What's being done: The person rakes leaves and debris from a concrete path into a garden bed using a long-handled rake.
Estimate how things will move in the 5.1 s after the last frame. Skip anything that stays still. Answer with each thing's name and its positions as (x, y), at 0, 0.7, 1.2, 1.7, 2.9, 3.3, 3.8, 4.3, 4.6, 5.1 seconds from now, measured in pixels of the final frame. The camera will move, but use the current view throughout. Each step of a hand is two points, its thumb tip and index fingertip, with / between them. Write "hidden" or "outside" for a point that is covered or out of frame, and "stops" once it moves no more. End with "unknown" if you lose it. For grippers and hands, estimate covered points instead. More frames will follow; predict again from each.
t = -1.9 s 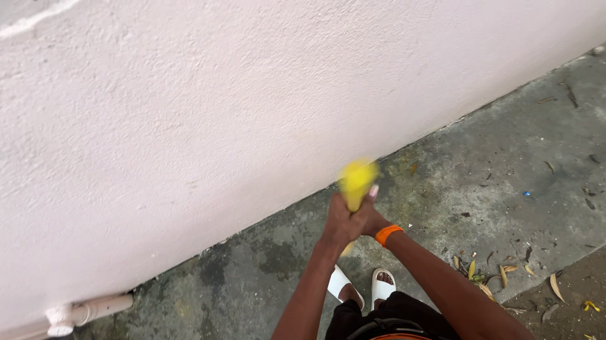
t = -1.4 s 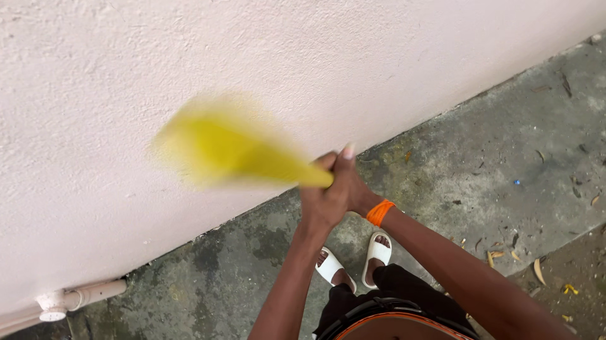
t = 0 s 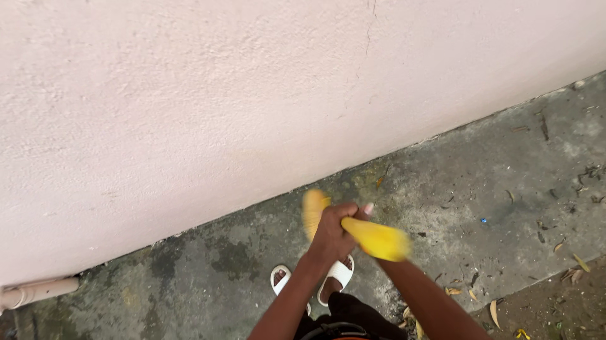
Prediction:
yellow long-handled rake: (352, 227) (355, 182) (354, 191) (389, 193) (440, 176) (484, 192) (512, 192) (489, 192) (538, 189) (563, 218)
left hand: (372, 215)/(351, 228) (384, 179)/(385, 187) (392, 177)/(385, 202) (423, 187)/(415, 193) (506, 164)/(482, 173) (538, 185)/(506, 185) (603, 189)/(561, 186) (560, 194)/(529, 197) outside/(588, 201) outside/(599, 212)
right hand: (344, 212)/(341, 212) (323, 196)/(322, 192) (366, 202)/(368, 204) (362, 190)/(355, 180) (442, 164)/(443, 183) (470, 153)/(471, 162) (504, 162)/(502, 182) (482, 182)/(479, 197) (529, 185)/(529, 201) (553, 191)/(558, 199)

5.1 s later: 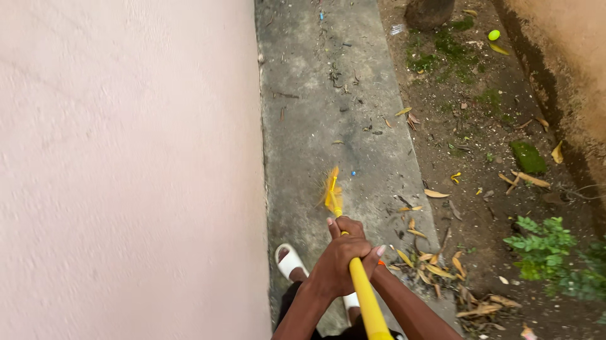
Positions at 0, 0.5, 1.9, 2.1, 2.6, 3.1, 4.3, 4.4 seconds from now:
yellow long-handled rake: (356, 266) (315, 206) (395, 117) (391, 128) (378, 132) (402, 135) (380, 165) (381, 161)
left hand: (380, 252)/(355, 266) (310, 176)/(294, 191) (412, 94)/(391, 109) (407, 114)/(391, 125) (414, 105)/(387, 115) (419, 118)/(390, 119) (401, 172)/(382, 163) (397, 178)/(386, 172)
right hand: (331, 231)/(339, 227) (293, 196)/(297, 193) (365, 138)/(370, 131) (365, 143)/(372, 136) (368, 151)/(375, 149) (380, 154)/(389, 158) (402, 171)/(429, 170) (399, 163)/(394, 155)

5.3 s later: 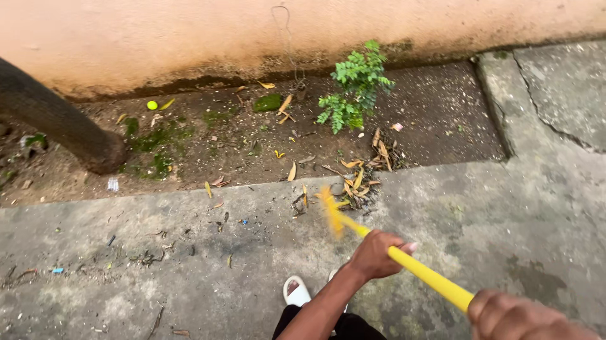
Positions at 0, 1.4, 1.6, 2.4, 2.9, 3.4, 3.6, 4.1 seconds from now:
yellow long-handled rake: (398, 255) (414, 226) (418, 222) (444, 222) (458, 203) (393, 202) (414, 198) (437, 196)
pile of dry leaves: (356, 186) (356, 186) (365, 159) (279, 188) (279, 188) (267, 183) stops
left hand: (413, 248)/(396, 257) (428, 232)/(411, 235) (424, 230)/(414, 235) (431, 233)/(431, 233) (449, 219)/(449, 222) (379, 215)/(381, 216) (410, 212)/(405, 214) (441, 209)/(428, 214)
right hand: (533, 335)/outside (446, 255)/(453, 284) (492, 247)/(488, 274) (601, 231)/(585, 266) (570, 224)/(555, 256) (516, 191)/(505, 216) (538, 201)/(527, 230) (494, 209)/(488, 239)

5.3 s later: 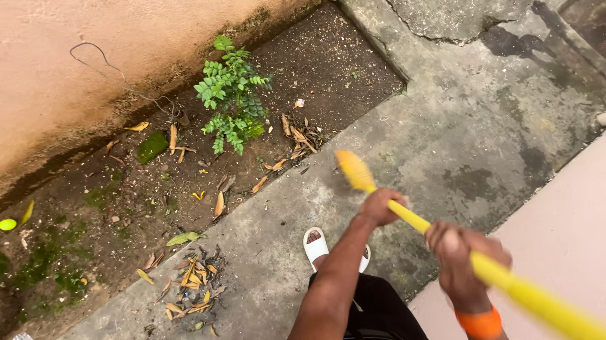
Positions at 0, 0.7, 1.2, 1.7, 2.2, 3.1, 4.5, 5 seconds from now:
yellow long-handled rake: (400, 211) (344, 194) (389, 191) (341, 232) (368, 214) (322, 234) (372, 212) (377, 202)
left hand: (405, 205)/(400, 210) (348, 193)/(348, 195) (406, 186)/(395, 189) (339, 236)/(340, 235) (383, 212)/(373, 213) (330, 228)/(326, 232) (381, 204)/(374, 210) (374, 209)/(374, 207)
right hand: (452, 233)/(451, 260) (401, 152)/(409, 175) (404, 190)/(404, 206) (367, 200)/(369, 222) (391, 210)/(392, 230) (342, 219)/(347, 242) (399, 219)/(390, 239) (409, 189)/(406, 210)

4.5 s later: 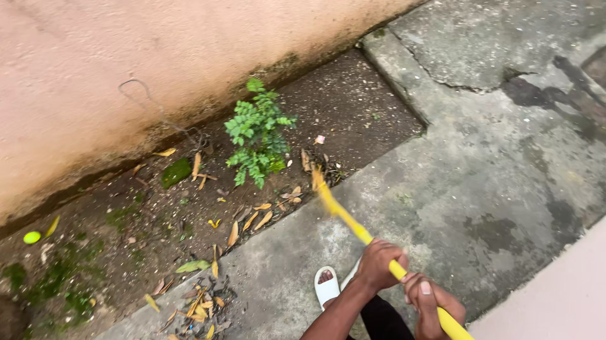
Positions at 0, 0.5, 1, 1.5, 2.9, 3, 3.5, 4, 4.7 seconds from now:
yellow long-handled rake: (396, 269) (399, 255) (418, 231) (423, 225) (414, 196) (408, 191) (473, 190) (444, 203) (424, 160)
left hand: (404, 259)/(397, 264) (394, 260)/(394, 258) (422, 229)/(413, 235) (428, 232)/(420, 231) (415, 207)/(410, 207) (411, 193)/(400, 198) (482, 199)/(469, 202) (446, 220)/(441, 218) (433, 165)/(420, 171)
right hand: (426, 284)/(416, 305) (434, 246)/(430, 269) (455, 230)/(446, 251) (452, 224)/(445, 241) (447, 185)/(439, 204) (445, 177)/(438, 197) (521, 186)/(499, 206) (467, 193)/(454, 204) (447, 149)/(436, 167)

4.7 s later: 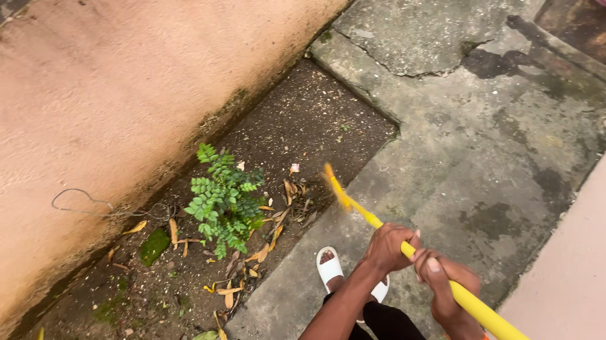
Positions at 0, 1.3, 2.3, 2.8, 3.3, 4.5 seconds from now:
yellow long-handled rake: (408, 249) (351, 237) (357, 232) (322, 264) (353, 231) (348, 231)
left hand: (419, 238)/(406, 246) (362, 235)/(356, 236) (369, 233)/(364, 234) (327, 264)/(327, 263) (368, 216)/(358, 228) (363, 219)/(356, 228)
right hand: (432, 261)/(425, 279) (357, 234)/(354, 247) (367, 234)/(368, 251) (333, 246)/(340, 268) (365, 244)/(361, 254) (348, 245)/(346, 251)

